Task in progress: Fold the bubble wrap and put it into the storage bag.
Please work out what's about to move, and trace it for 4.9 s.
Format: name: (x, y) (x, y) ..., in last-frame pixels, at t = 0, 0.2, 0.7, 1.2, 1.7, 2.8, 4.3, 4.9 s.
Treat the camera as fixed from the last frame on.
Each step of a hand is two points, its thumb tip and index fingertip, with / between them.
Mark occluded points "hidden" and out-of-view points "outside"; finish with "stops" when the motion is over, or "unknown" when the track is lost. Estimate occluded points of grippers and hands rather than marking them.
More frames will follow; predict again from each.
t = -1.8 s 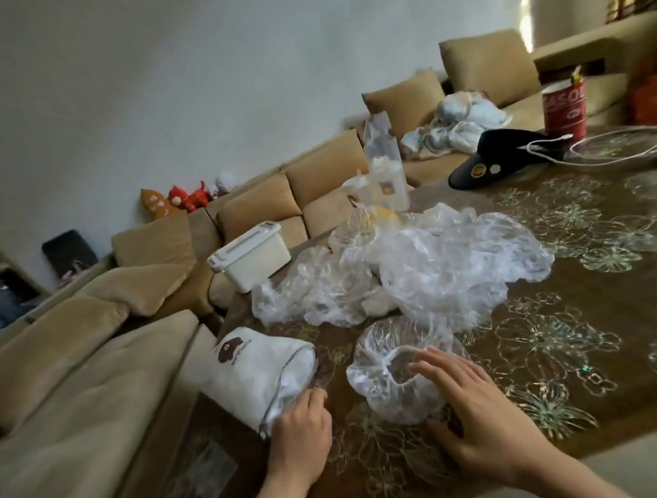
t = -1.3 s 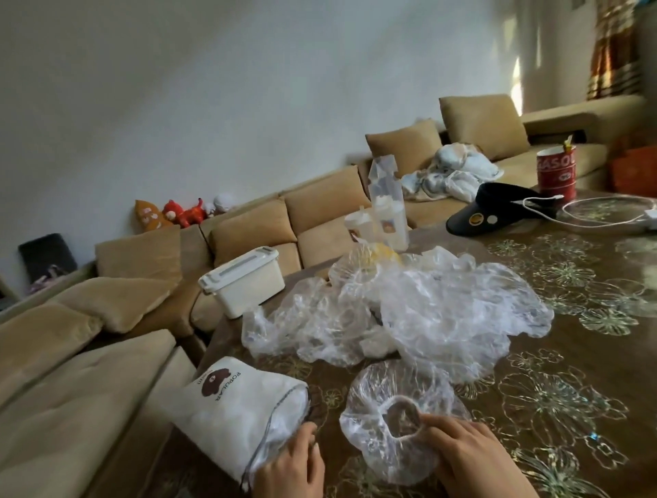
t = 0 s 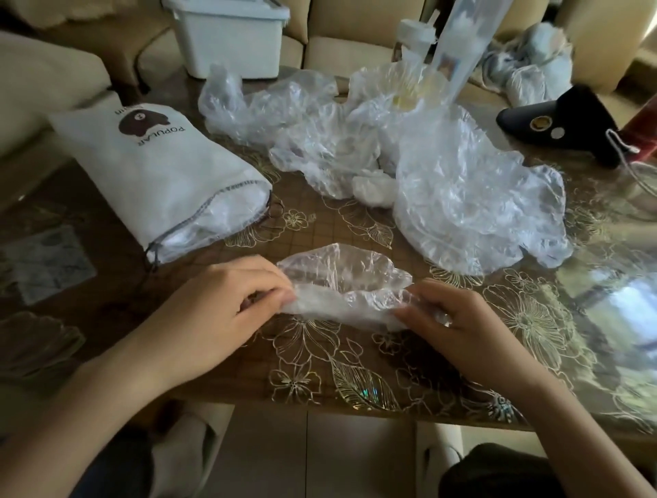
clear plastic elastic cover: (344, 290) (344, 274) (338, 289) (333, 291) (358, 294) (329, 267) (348, 334) (341, 318)
left hand: (299, 291)/(307, 296) (296, 257)/(293, 286) (305, 250)/(270, 291) (279, 220)/(258, 229) (374, 302)/(359, 238) (340, 252)/(334, 252) (346, 269)/(360, 264) (317, 255)/(338, 262)
right hand: (389, 304)/(410, 328) (394, 270)/(415, 306) (385, 258)/(404, 280) (393, 259)/(407, 268) (407, 267)/(418, 270) (440, 289)/(429, 302) (369, 276)/(363, 271) (383, 328)/(351, 320)

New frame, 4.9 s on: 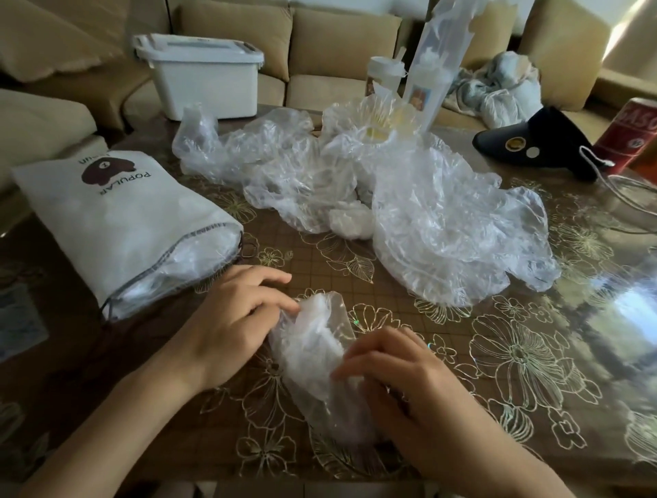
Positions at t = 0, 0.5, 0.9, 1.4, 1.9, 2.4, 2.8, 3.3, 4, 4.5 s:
clear plastic elastic cover: (322, 365) (329, 371) (331, 368) (326, 343) (327, 340) (319, 323) (329, 352) (249, 327) (207, 304) hidden
left hand: (287, 301)/(313, 305) (330, 341)/(321, 335) (350, 374)/(324, 331) (343, 351)/(327, 341) (344, 361)/(328, 337) (333, 333)/(325, 271) (283, 325)/(315, 331) (245, 327)/(238, 313) (141, 264)/(156, 237) (104, 254)/(110, 207)
right hand: (365, 378)/(329, 372) (343, 468)/(329, 390) (379, 398)/(338, 380) (346, 333)/(371, 377) (326, 348)/(340, 305) (329, 342)/(335, 297) (351, 363)/(362, 367) (271, 316)/(269, 292) (212, 293)/(194, 285) (156, 271)/(155, 278)

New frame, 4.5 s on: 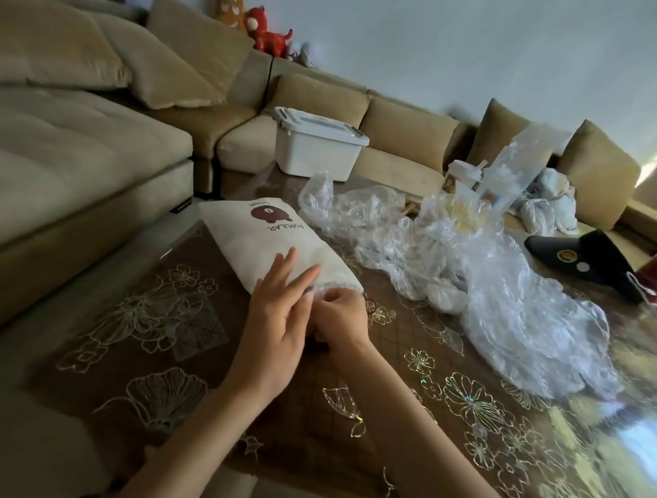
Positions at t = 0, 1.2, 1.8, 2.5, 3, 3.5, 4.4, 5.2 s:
clear plastic elastic cover: hidden hidden (444, 363) (414, 388) (449, 357) (430, 405) (424, 404) (422, 398)
left hand: (310, 289)/(321, 257) (428, 346)/(420, 335) (449, 350)/(429, 350) (395, 346)/(413, 365) (344, 306)/(363, 319) (390, 320)/(398, 302) (420, 393)/(422, 352) (404, 375)/(422, 338)
right hand: (304, 304)/(312, 312) (500, 350)/(498, 329) (426, 461)/(413, 436) (452, 363)/(432, 368) (508, 332)/(492, 346) (413, 492)/(404, 451) (466, 398)/(453, 378) (447, 379)/(438, 352)

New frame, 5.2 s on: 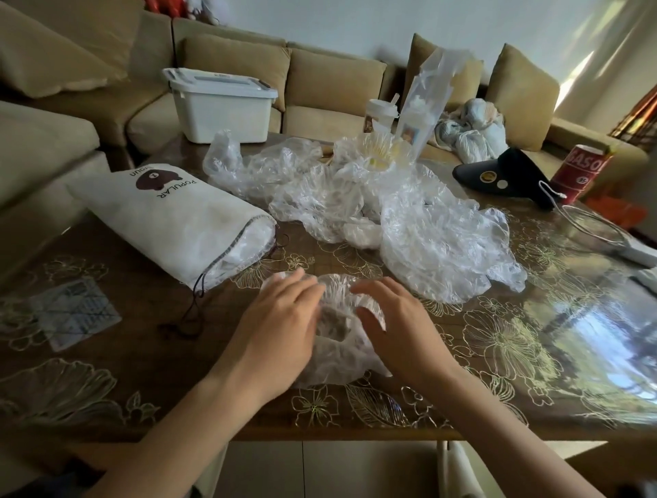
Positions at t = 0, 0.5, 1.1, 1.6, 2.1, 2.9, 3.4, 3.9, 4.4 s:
clear plastic elastic cover: (335, 329) (327, 332) (318, 316) (318, 321) (315, 309) (318, 308) (358, 306) (359, 334) (368, 329)
left hand: (313, 311)/(327, 273) (330, 343)/(314, 265) (308, 369)/(305, 313) (272, 333)/(286, 338) (279, 275)/(259, 306) (291, 282)/(280, 282) (328, 205)/(336, 226) (367, 280)/(367, 264) (341, 277)/(352, 271)
right hand: (356, 306)/(347, 283) (361, 329)/(362, 284) (368, 325)/(367, 334) (365, 336)/(388, 349) (362, 282)/(377, 309) (328, 275)/(322, 249) (355, 277)/(346, 280) (376, 285)/(366, 287) (386, 294)/(387, 298)

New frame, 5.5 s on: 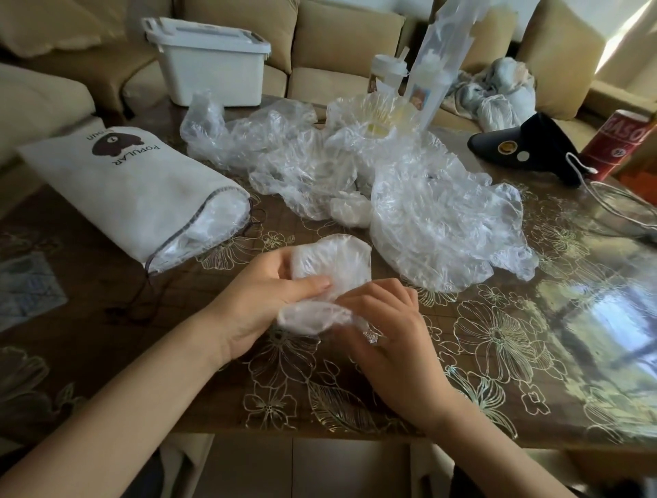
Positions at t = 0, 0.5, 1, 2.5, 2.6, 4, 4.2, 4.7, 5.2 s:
clear plastic elastic cover: (326, 279) (340, 284) (333, 290) (205, 246) (173, 236) hidden hidden hidden hidden
clear plastic elastic cover: hidden hidden hidden hidden hidden hidden hidden (307, 290) (285, 312)
crumpled clear plastic cover: hidden hidden hidden hidden hidden hidden hidden (307, 202) (292, 211)
left hand: (336, 285)/(331, 263) (340, 303)/(348, 273) (322, 294)/(340, 274) (156, 201)/(164, 161) (148, 196)/(157, 154) (184, 239)/(175, 206) (188, 248)/(184, 223) (238, 286)/(253, 249) (248, 294)/(274, 275)
right hand: (321, 315)/(327, 318) (338, 301)/(349, 298) (341, 305)/(351, 291) (210, 259)/(215, 241) (172, 235)/(171, 232) (272, 232)/(279, 205) (270, 228)/(278, 193) (362, 338)/(344, 316) (296, 261)/(287, 254)

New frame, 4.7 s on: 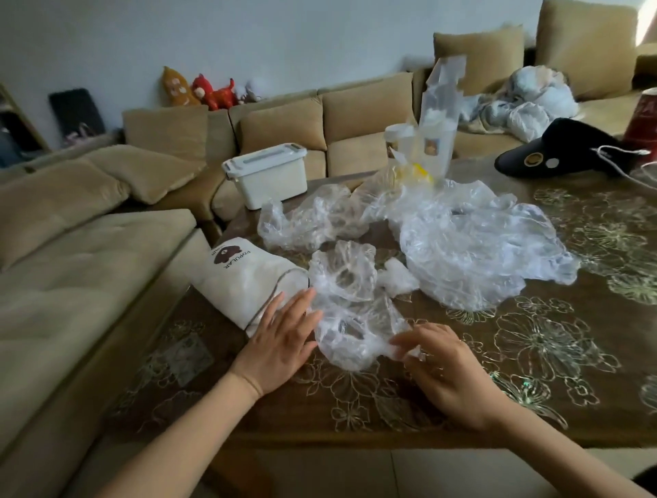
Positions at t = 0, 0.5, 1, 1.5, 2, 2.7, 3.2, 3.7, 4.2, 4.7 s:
clear plastic elastic cover: (355, 331) (349, 351) (357, 331) (371, 337) (391, 354) (393, 364) (410, 347) (405, 380) (396, 369) (374, 360)
crumpled clear plastic cover: (344, 270) (340, 274) (349, 254) stops
left hand: (313, 337)/(317, 309) (320, 341)/(336, 324) (313, 333)/(340, 311) (348, 302)/(366, 313) (351, 330)/(366, 341) (382, 337)/(373, 302) (381, 404)/(377, 337) (362, 415)/(370, 397) (368, 415)/(365, 375) (332, 347)/(332, 361)
right hand: (401, 358)/(385, 344) (349, 311)/(343, 307) (436, 310)/(409, 294) (433, 342)/(425, 333) (429, 320)/(436, 325) (414, 394)/(406, 349) (407, 383)/(396, 386) (470, 413)/(437, 355) (449, 362)/(451, 373) (411, 320)/(420, 332)

